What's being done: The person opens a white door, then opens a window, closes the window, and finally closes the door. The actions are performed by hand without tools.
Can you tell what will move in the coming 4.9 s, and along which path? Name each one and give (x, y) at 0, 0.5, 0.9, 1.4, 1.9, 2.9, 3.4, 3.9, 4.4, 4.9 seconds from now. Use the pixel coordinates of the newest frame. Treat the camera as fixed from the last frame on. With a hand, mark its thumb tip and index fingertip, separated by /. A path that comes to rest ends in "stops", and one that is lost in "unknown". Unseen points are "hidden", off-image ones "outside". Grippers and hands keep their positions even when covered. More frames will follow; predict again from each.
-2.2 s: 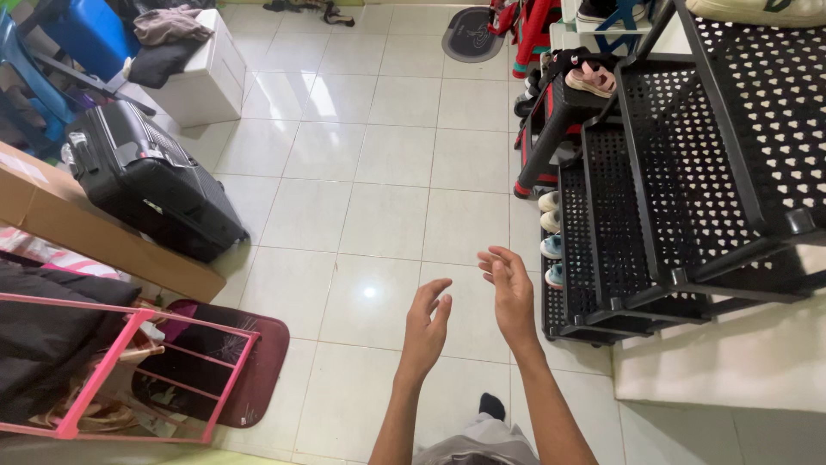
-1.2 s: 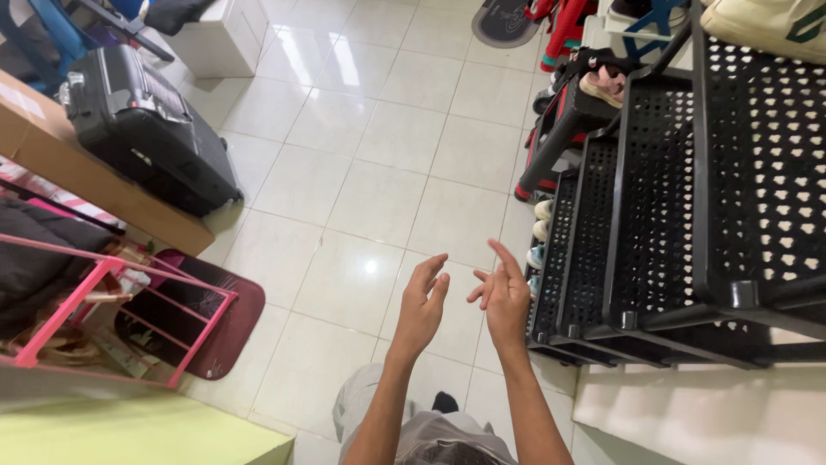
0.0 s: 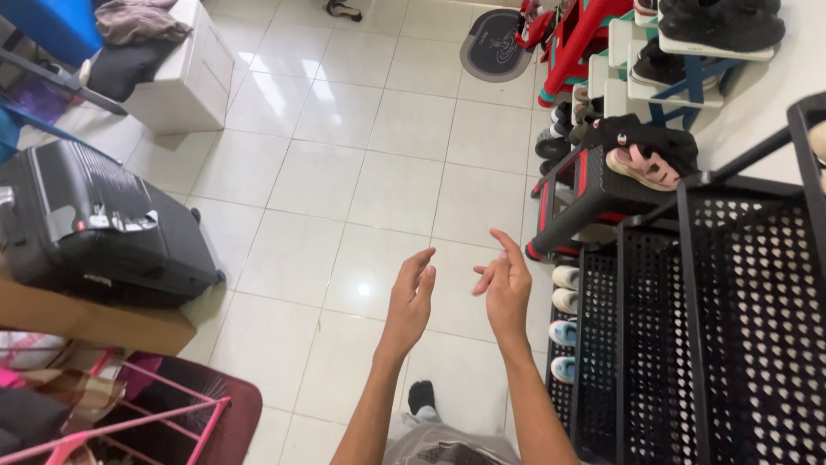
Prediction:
left hand: (429, 267)/(433, 249) (390, 154)/(395, 146) (350, 59)/(357, 57) outside outside outside outside outside outside outside
right hand: (505, 254)/(489, 232) (451, 138)/(436, 132) (416, 34)/(411, 33) outside outside outside outside outside outside outside

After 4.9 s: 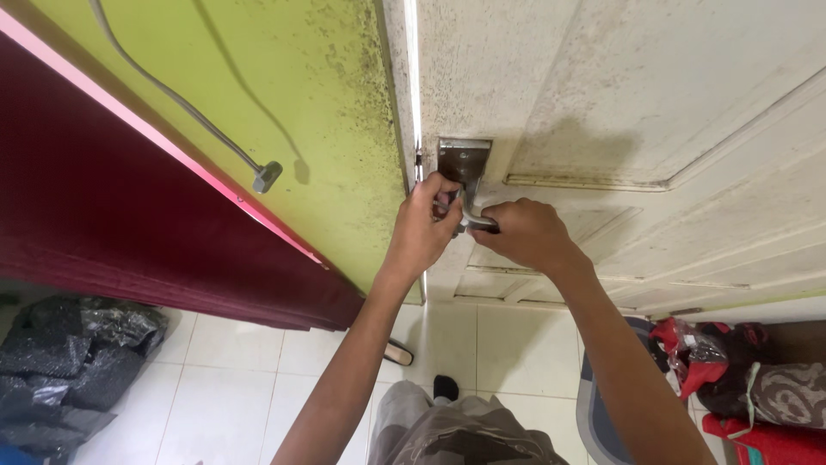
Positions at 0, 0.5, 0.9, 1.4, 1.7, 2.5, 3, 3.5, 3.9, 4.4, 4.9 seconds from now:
white paneled door: (607, 155) (607, 157) (605, 158) (607, 163) (608, 176) (627, 194) (625, 194) (593, 223) (599, 257) (623, 330) (683, 425)
left hand: (460, 202)/(453, 191) (462, 202)/(452, 189) (461, 192)/(449, 180) (456, 200)/(443, 186) (457, 215)/(409, 181) (477, 278)/(426, 236) (489, 290)/(450, 256) (506, 360)/(463, 327) (538, 435)/(490, 403) outside outside
right hand: (476, 237)/(486, 233) (467, 228)/(479, 222) (468, 218)/(479, 217) (461, 224)/(475, 229) (462, 231)/(477, 235) (494, 297)/(517, 289) (504, 351)/(538, 324) (525, 410)/(555, 373) outside/(572, 417) outside outside

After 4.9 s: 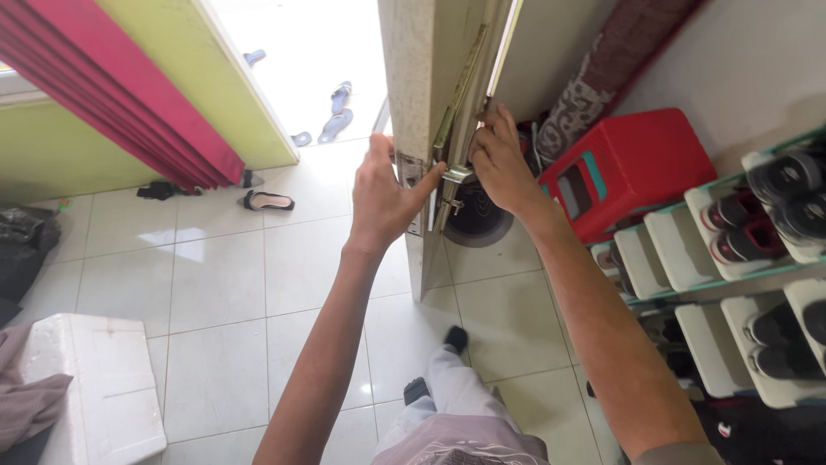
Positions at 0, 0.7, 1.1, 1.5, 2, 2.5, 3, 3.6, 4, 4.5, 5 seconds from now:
white paneled door: (439, 116) (575, 123) (618, 116) (650, 122) (676, 123) (703, 115) (703, 115) (703, 115) (703, 115) (703, 115) hidden
left hand: (442, 167)/(402, 157) (692, 237)/(623, 201) (777, 242)/(689, 211) outside/(761, 215) outside/(799, 217) (774, 257)/(774, 231) (508, 298)/(487, 269) (286, 363)/(274, 341) (134, 370)/(128, 354) outside outside
right hand: (479, 151)/(474, 155) (657, 174)/(640, 169) (749, 168)/(719, 160) (813, 175)/(793, 157) outside (803, 257)/(776, 252) (544, 261)/(523, 259) (323, 291)/(311, 276) (161, 285)/(145, 284) (5, 235)/outside outside

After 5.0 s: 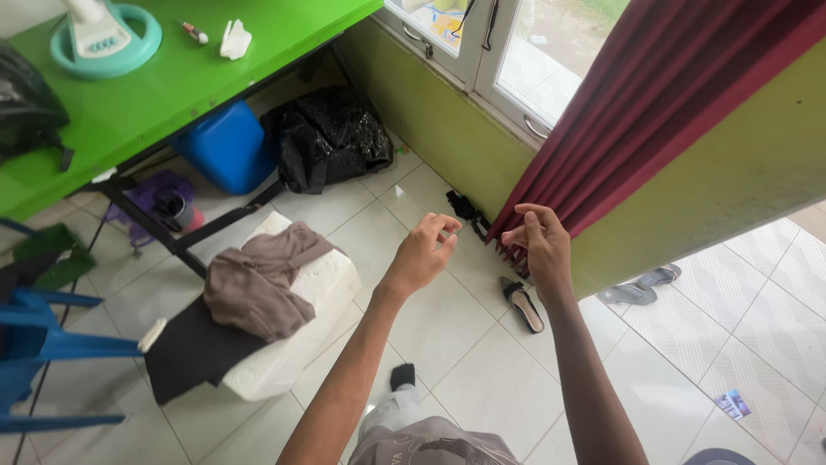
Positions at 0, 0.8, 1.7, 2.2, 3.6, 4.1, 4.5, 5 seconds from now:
white-framed glass window sash: (432, 28) (432, 28) (432, 28) (432, 28) (432, 28) outside stops
left hand: (454, 237)/(457, 227) (413, 90)/(414, 83) outside outside outside outside stops
right hand: (533, 213)/(517, 210) (457, 57)/(449, 61) outside outside (438, 9)/(435, 14) (443, 26)/(441, 33) (442, 22)/(442, 28) (436, 25)/(437, 29)

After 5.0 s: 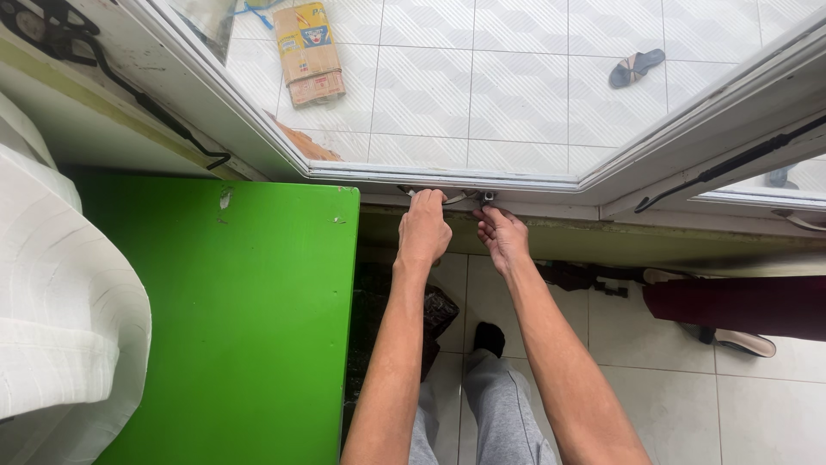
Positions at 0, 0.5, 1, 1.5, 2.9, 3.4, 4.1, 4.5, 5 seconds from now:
white-framed glass window sash: (445, 80) (448, 76) (447, 69) (450, 56) outside outside outside outside outside
black metal window stay hook: (148, 106) (148, 106) (148, 106) (148, 106) (148, 106) (148, 106) (148, 106) (148, 106) (128, 118)
left hand: (436, 220)/(442, 201) (435, 219)/(442, 202) (434, 218)/(443, 200) (429, 243)/(437, 220) (380, 76)/outside outside outside outside (209, 148)/(192, 114)
right hand: (488, 209)/(488, 208) (488, 206)/(489, 207) (496, 206)/(502, 201) (517, 228)/(521, 221) outside outside outside outside outside

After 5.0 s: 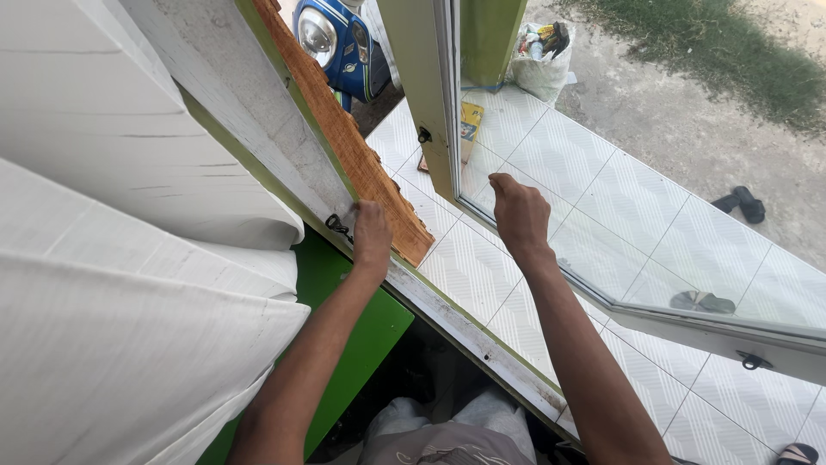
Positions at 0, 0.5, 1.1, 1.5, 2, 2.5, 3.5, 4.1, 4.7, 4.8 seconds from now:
white-framed glass window sash: (619, 168) (616, 164) (619, 172) (620, 176) (614, 179) (622, 182) (595, 163) stops
black metal window stay hook: (345, 231) (351, 232) (372, 200) (375, 197) (379, 194) (383, 194) (337, 202) stops
black metal window stay hook: outside outside outside outside outside outside outside outside (641, 393) (644, 388)
left hand: (365, 239)/(367, 216) (374, 243)/(374, 230) (392, 186)/(388, 181) (397, 185)/(393, 178) (400, 182)/(397, 176) (404, 186)/(401, 186) (424, 213)/(419, 177) (568, 359)/(562, 347) (632, 391)/(650, 371) (643, 379)/(644, 367)
right hand: (493, 182)/(492, 180) (497, 184)/(496, 181) (505, 186)/(503, 185) (504, 190)/(502, 188) (496, 196)/(495, 195) (499, 198)/(496, 195) (532, 244)/(543, 227) (640, 343)/(655, 330) (679, 410)/(685, 391) (682, 415)/(688, 394)

